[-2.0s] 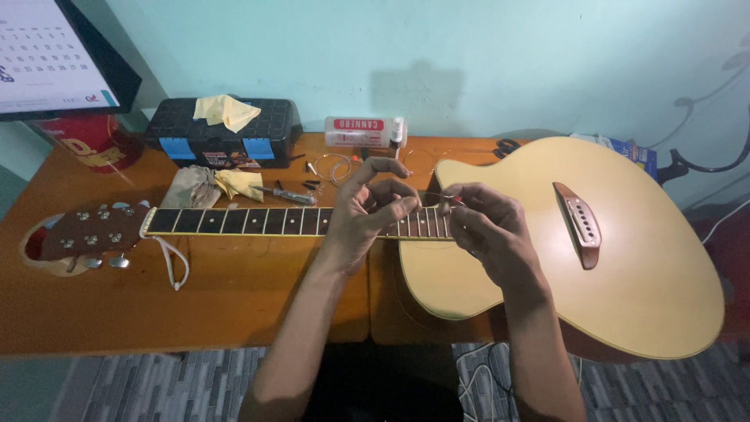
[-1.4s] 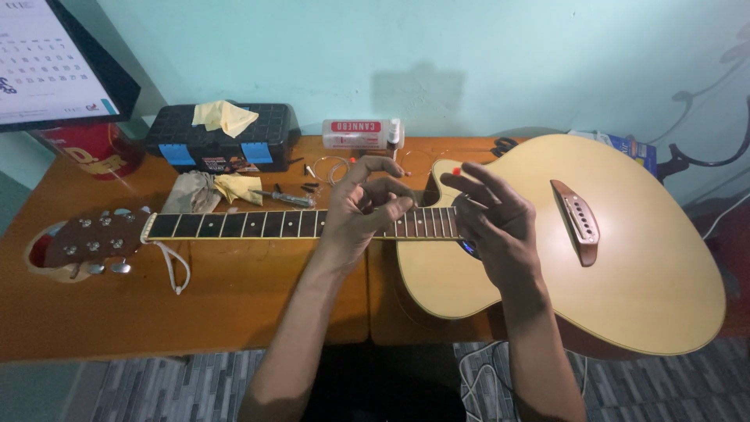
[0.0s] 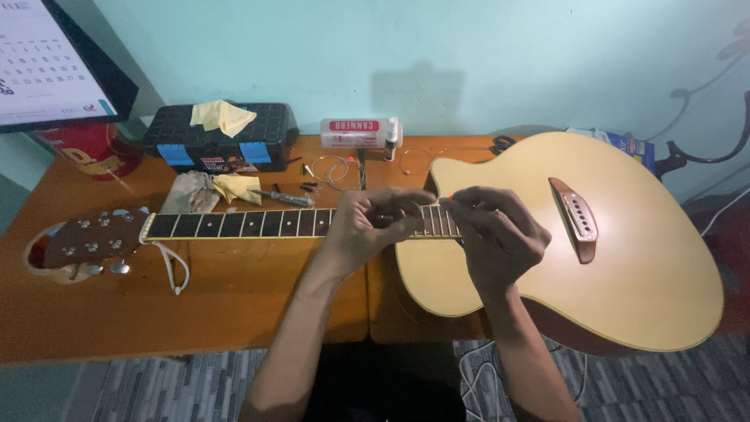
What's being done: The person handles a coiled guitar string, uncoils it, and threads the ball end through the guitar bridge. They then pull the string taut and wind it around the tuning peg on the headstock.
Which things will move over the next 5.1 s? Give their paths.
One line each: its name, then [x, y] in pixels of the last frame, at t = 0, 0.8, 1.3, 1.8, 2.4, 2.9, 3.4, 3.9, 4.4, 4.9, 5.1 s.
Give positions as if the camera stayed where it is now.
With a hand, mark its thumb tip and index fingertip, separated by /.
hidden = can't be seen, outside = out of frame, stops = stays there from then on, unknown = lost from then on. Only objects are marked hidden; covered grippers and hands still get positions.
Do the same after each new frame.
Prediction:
thin guitar string with red tag: [434, 206] [428, 214] [427, 212] [421, 209] [407, 187] [409, 186] [424, 198] [401, 204] [405, 181] [399, 171] [395, 168]
left hand: [423, 226]/[428, 201] [422, 230]/[420, 167] [425, 227]/[417, 158] [420, 220]/[420, 172] [366, 169]/[368, 151] [347, 168]/[373, 134] [384, 191]/[396, 181] [396, 182]/[408, 171] [403, 175]/[379, 114] [382, 159]/[377, 129] [349, 141]/[349, 120]
right hand: [448, 195]/[455, 222] [429, 213]/[437, 199] [446, 191]/[432, 207] [430, 205]/[430, 211] [461, 178]/[452, 197] [478, 206]/[451, 207] [464, 185]/[444, 186] [415, 200]/[409, 216] [434, 129]/[418, 112] [426, 137]/[409, 114] [449, 141]/[421, 122]

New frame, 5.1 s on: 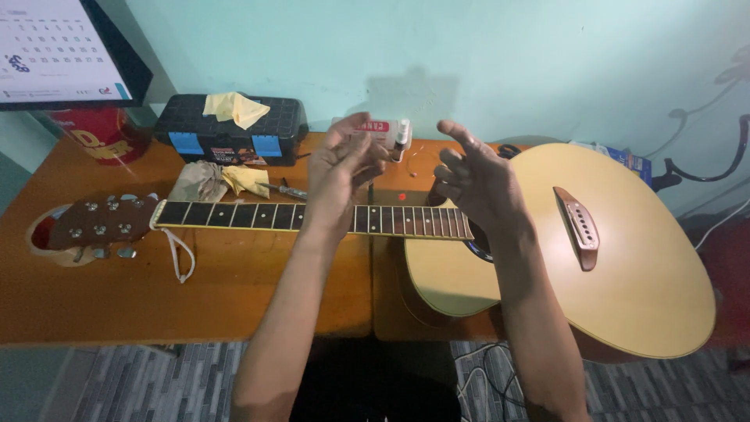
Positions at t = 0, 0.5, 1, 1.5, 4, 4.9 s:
thin guitar string with red tag: [412, 166] [411, 169] [422, 172] [420, 172] [432, 184] [419, 188]
left hand: [371, 138]/[371, 117] [371, 148]/[364, 103] [390, 163]/[389, 132] [399, 160]/[401, 144] [401, 182]/[411, 187] [369, 161]/[382, 168]
right hand: [468, 143]/[440, 123] [504, 148]/[474, 107] [480, 152]/[462, 113] [480, 152]/[445, 122] [503, 176]/[478, 89] [426, 196]/[431, 181]

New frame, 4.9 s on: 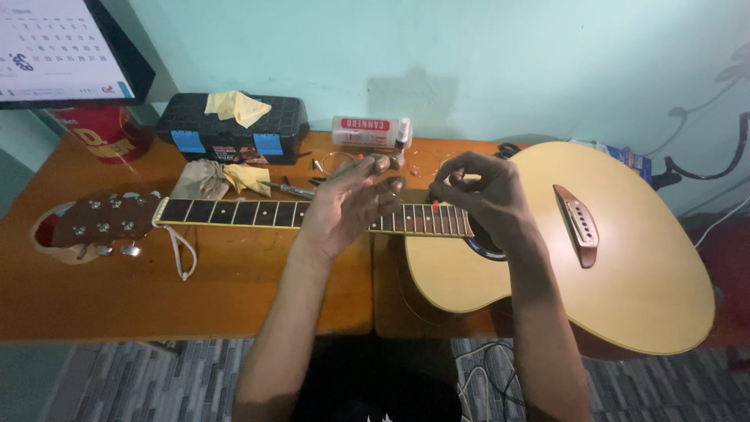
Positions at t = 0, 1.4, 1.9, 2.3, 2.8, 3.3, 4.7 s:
thin guitar string with red tag: [420, 185] [412, 163] [384, 155] [384, 151] [387, 153] [405, 140] [375, 117]
left hand: [370, 157]/[383, 165] [292, 149]/[284, 113] [249, 130]/[226, 107] [224, 139]/[202, 115] [226, 142]/[203, 118] [327, 151]/[342, 131] [277, 66]/[280, 74]
right hand: [426, 193]/[431, 178] [610, 159]/[573, 108] [517, 168]/[523, 124] [521, 161]/[558, 118] [546, 149]/[568, 131] [448, 153]/[445, 122] [490, 156]/[477, 175]

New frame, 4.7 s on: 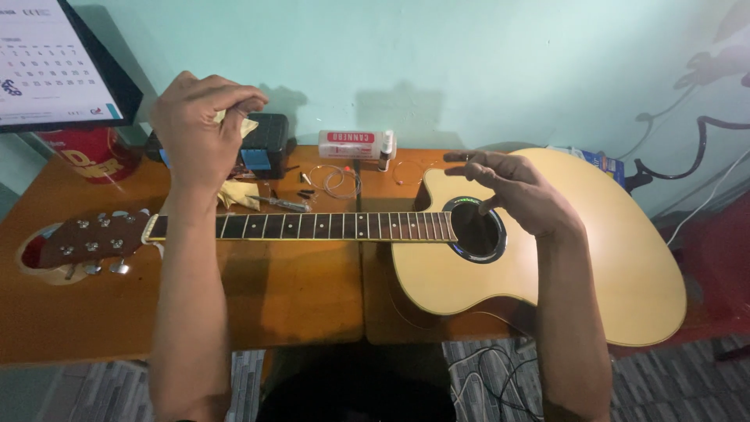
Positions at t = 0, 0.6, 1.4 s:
thin guitar string with red tag: [357, 131] [358, 136] [349, 144]
left hand: [262, 87]/[266, 94] [246, 98]/[244, 99] [228, 99]/[231, 115]
right hand: [466, 165]/[457, 183] [492, 142]/[469, 173] [477, 182]/[468, 151]

